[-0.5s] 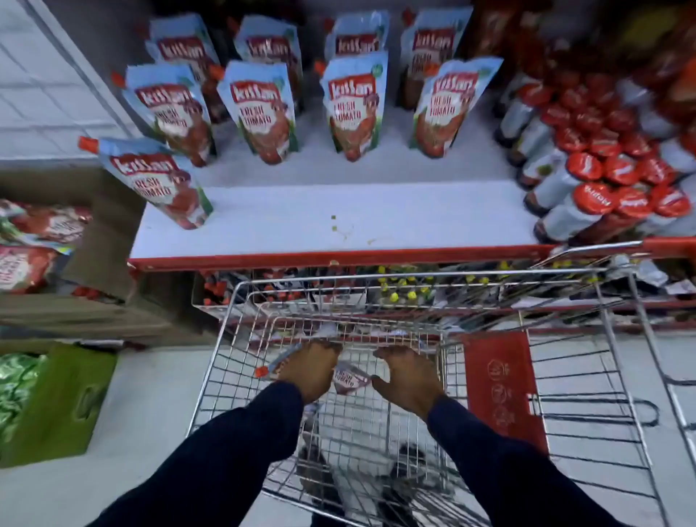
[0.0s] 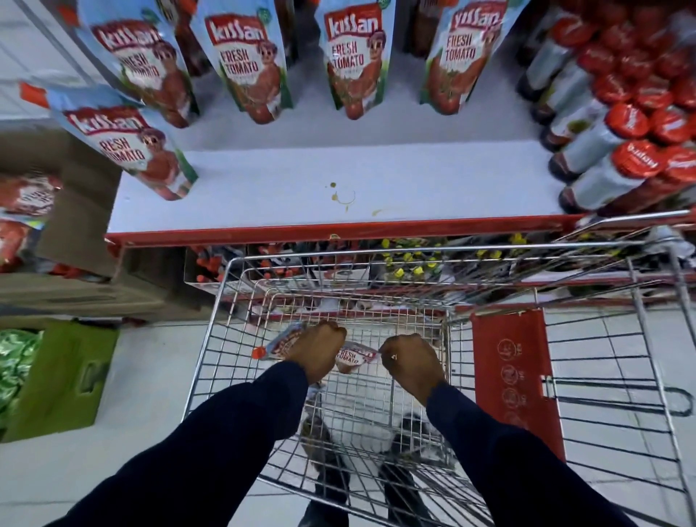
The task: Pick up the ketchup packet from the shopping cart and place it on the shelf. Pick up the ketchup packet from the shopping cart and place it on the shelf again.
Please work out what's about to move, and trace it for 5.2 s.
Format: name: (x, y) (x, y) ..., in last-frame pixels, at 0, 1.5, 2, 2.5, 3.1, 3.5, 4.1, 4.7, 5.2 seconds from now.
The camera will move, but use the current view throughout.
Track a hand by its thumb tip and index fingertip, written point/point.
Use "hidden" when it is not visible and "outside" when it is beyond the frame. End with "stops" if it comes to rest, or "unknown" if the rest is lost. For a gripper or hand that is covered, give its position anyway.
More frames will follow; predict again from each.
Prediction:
Kissan tomato ketchup pouch: (351, 355) (232, 126) (236, 148) (233, 140) stops
Kissan tomato ketchup pouch: (285, 343) (285, 343) (285, 343) (285, 343) (284, 343) (283, 346) (316, 255) (370, 139) (368, 138)
left hand: (319, 348)/(338, 340) (157, 72)/(172, 42) (168, 102)/(180, 78) (227, 282)/(228, 233) (251, 354)/(255, 353) (244, 357)/(255, 345) (255, 229)/(268, 200) (323, 104)/(334, 85) (324, 105)/(335, 91)
right hand: (387, 354)/(382, 358) (263, 66)/(268, 67) (256, 92)/(261, 88) (293, 245)/(277, 207) (311, 322)/(303, 326) (306, 319)/(302, 321) (369, 195)/(363, 198) (430, 76)/(425, 81) (421, 82)/(417, 84)

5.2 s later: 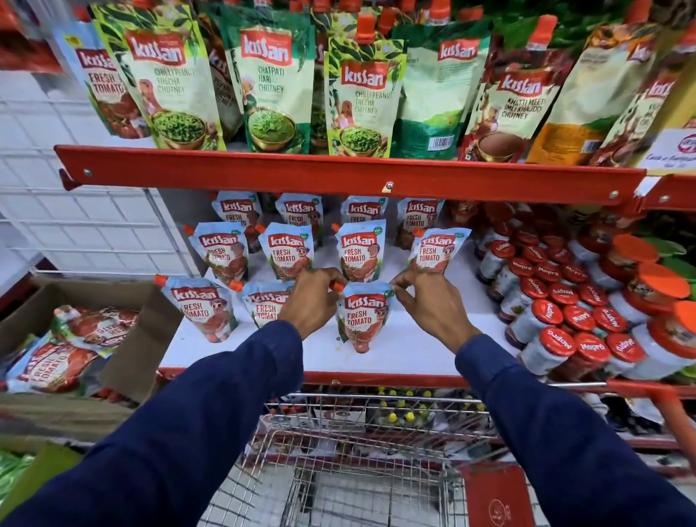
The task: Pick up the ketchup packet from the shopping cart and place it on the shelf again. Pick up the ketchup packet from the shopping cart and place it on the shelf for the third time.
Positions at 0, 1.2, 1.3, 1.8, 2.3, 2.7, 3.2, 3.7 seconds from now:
Kissan tomato ketchup pouch: hidden outside outside outside (366, 437) (450, 339) (454, 313) (452, 316)
left hand: (335, 295)/(343, 286) outside outside outside (334, 419)/(343, 405) (420, 311)/(421, 320) (432, 291)/(436, 284) (434, 293)/(435, 286)
right hand: (396, 288)/(395, 288) outside outside (318, 521)/(317, 518) (404, 415)/(403, 409) (495, 309)/(496, 307) (494, 285)/(493, 284) (489, 287)/(486, 286)

